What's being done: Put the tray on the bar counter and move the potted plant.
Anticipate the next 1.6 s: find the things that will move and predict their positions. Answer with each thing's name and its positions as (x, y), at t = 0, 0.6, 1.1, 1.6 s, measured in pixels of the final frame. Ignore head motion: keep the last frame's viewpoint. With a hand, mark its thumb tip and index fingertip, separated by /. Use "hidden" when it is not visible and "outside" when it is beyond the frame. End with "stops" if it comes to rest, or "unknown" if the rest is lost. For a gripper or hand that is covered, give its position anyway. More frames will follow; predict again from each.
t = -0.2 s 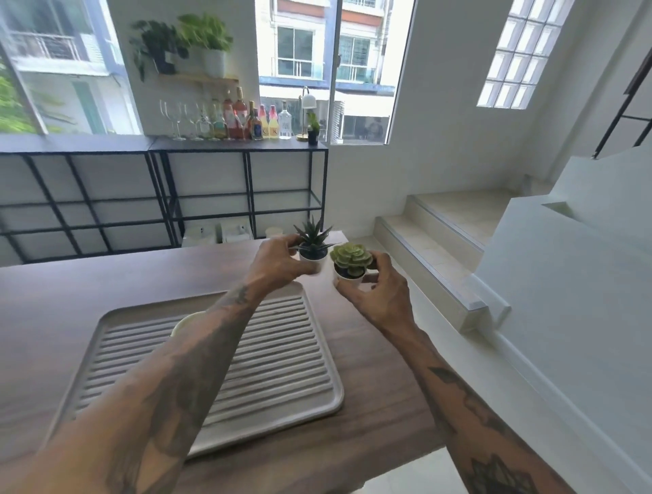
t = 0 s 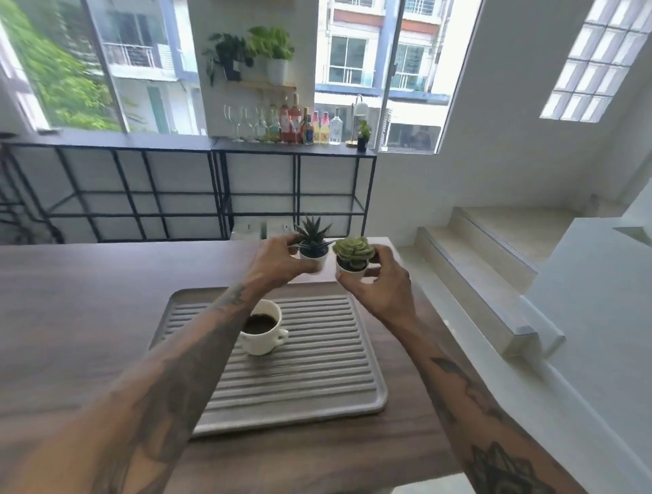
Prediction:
spiky dark green succulent in white pot: (313, 247) (41, 276) (27, 378) (30, 378)
light green rosette succulent in white pot: (352, 259) (136, 256) (95, 298) (94, 320)
left hand: (322, 266)/(313, 241) (61, 294)/(47, 271) (50, 391)/(38, 378) (39, 418)/(15, 372)
right hand: (338, 274)/(361, 250) (118, 275)/(152, 246) (83, 313)/(114, 292) (104, 331)/(128, 293)

